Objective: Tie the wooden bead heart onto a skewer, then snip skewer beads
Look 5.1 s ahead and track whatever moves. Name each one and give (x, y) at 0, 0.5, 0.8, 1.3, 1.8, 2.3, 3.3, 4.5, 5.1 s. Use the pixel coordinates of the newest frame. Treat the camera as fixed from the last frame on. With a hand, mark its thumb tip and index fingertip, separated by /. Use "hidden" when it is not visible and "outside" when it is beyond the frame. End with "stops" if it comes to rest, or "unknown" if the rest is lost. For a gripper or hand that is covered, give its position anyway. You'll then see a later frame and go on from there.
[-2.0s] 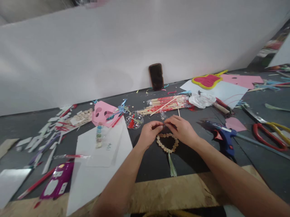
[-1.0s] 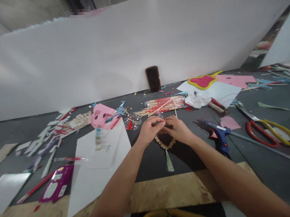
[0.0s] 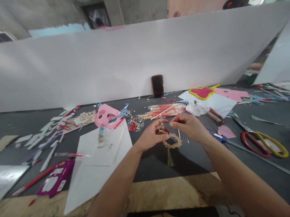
wooden bead heart with green tassel and red string: (172, 140) (176, 139) (171, 138) (167, 133) (169, 132) (171, 131) (161, 133) (162, 138) (166, 136)
left hand: (171, 137)/(169, 122) (173, 136)/(172, 117) (171, 125)/(171, 127) (166, 120)/(165, 125) (168, 126)/(168, 124) (168, 129)/(165, 122) (168, 120)/(167, 124) (165, 121)/(170, 122) (167, 122)/(171, 120)
right hand: (169, 123)/(171, 126) (167, 118)/(173, 123) (164, 114)/(177, 120) (170, 117)/(158, 109) (170, 106)/(172, 111) (170, 104)/(174, 109) (161, 113)/(166, 117) (166, 114)/(163, 117) (164, 113)/(172, 116)

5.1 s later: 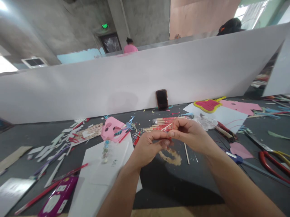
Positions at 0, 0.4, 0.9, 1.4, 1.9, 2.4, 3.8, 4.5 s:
wooden bead heart with green tassel and red string: (170, 157) (170, 161) (174, 151) (174, 139) (162, 122) (174, 140) (178, 152) (178, 153)
left hand: (171, 141)/(175, 138) (173, 140)/(175, 142) (172, 136)/(173, 136) (172, 115)/(169, 117) (165, 101)/(161, 104) (179, 118)/(173, 120) (180, 120)/(177, 124) (186, 125)/(182, 130)
right hand: (167, 131)/(176, 135) (166, 133)/(176, 135) (166, 131)/(175, 134) (190, 109)/(187, 116) (188, 114)/(185, 116) (179, 113)/(169, 106) (182, 111)/(184, 119) (178, 113)/(186, 121)

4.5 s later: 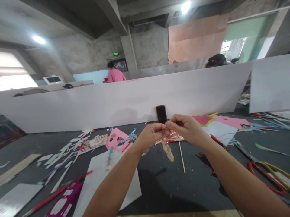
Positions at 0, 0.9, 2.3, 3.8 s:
wooden bead heart with green tassel and red string: (168, 151) (168, 149) (164, 147) (172, 147)
left hand: (172, 130)/(171, 135) (167, 136)/(170, 133) (169, 133)/(169, 136) (169, 140)/(171, 139)
right hand: (167, 123)/(173, 129) (166, 126)/(169, 130) (170, 130)/(165, 128) (171, 122)/(174, 128)

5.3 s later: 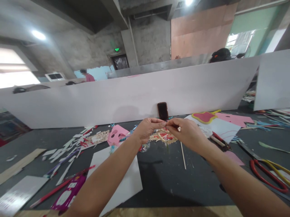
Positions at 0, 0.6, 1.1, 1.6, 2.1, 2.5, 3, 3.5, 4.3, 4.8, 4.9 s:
wooden bead heart with green tassel and red string: (167, 137) (169, 142) (172, 141) (169, 142) (163, 139) (167, 143) (169, 144) (163, 140) (165, 141) (168, 141) (169, 141)
left hand: (168, 123)/(166, 124) (164, 124)/(167, 125) (166, 127)/(169, 127) (164, 129)/(166, 130) (161, 129)/(163, 129) (162, 131)/(167, 131) (162, 133)/(164, 134) (161, 131)/(162, 132) (162, 131)/(165, 130) stops
right hand: (168, 126)/(168, 129) (171, 126)/(170, 127) (173, 124)/(170, 127) (169, 125)/(170, 129) (167, 128)/(165, 132) (167, 130)/(166, 133) (168, 128)/(167, 128) (165, 131)/(163, 131) (166, 129)/(164, 129) (167, 128)/(166, 128) (168, 127)/(166, 129)

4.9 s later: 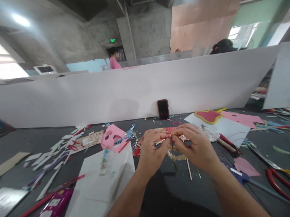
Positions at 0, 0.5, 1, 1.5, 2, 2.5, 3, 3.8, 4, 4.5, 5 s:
wooden bead heart with green tassel and red string: (177, 154) (174, 154) (168, 156) (169, 157) (171, 155) (171, 150) (175, 154) (175, 153) (169, 157) (169, 154) (175, 157)
left hand: (169, 138)/(171, 139) (172, 141)/(174, 142) (170, 139)/(171, 139) (160, 132)/(165, 132) (167, 137)/(168, 138) (165, 136)/(166, 136) (168, 138)/(170, 139) (174, 141)/(177, 140) (171, 139)/(173, 139) (169, 136)/(170, 137) (172, 141)/(174, 141)
right hand: (175, 135)/(173, 137) (176, 134)/(172, 136) (170, 143)/(166, 145) (172, 143)/(170, 148) (170, 143)/(167, 146) (176, 137)/(168, 137) (170, 140)/(165, 135) (172, 133)/(171, 138) (175, 130)/(170, 135) (171, 135)/(168, 133) (172, 136)/(173, 142)

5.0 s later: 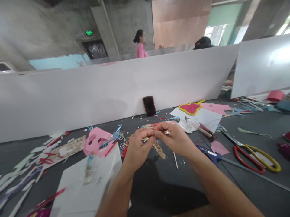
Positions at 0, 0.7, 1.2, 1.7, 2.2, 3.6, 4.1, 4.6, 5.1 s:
wooden bead heart with green tassel and red string: (159, 150) (156, 154) (149, 151) (140, 121) (159, 99) (186, 129) (200, 118) (201, 114) (205, 119)
left hand: (156, 135)/(158, 135) (156, 137)/(158, 138) (149, 133)/(150, 134) (140, 97)/(137, 99) (161, 66)/(156, 70) (201, 96)/(193, 101) (197, 129)/(187, 104) (178, 145)/(169, 128) (178, 128)/(172, 113)
right hand: (155, 131)/(156, 136) (155, 132)/(155, 139) (165, 124)/(163, 124) (189, 112)/(185, 114) (199, 116)/(193, 116) (195, 91)/(193, 98) (207, 78)/(207, 85) (214, 73)/(214, 81) (215, 87)/(213, 92)

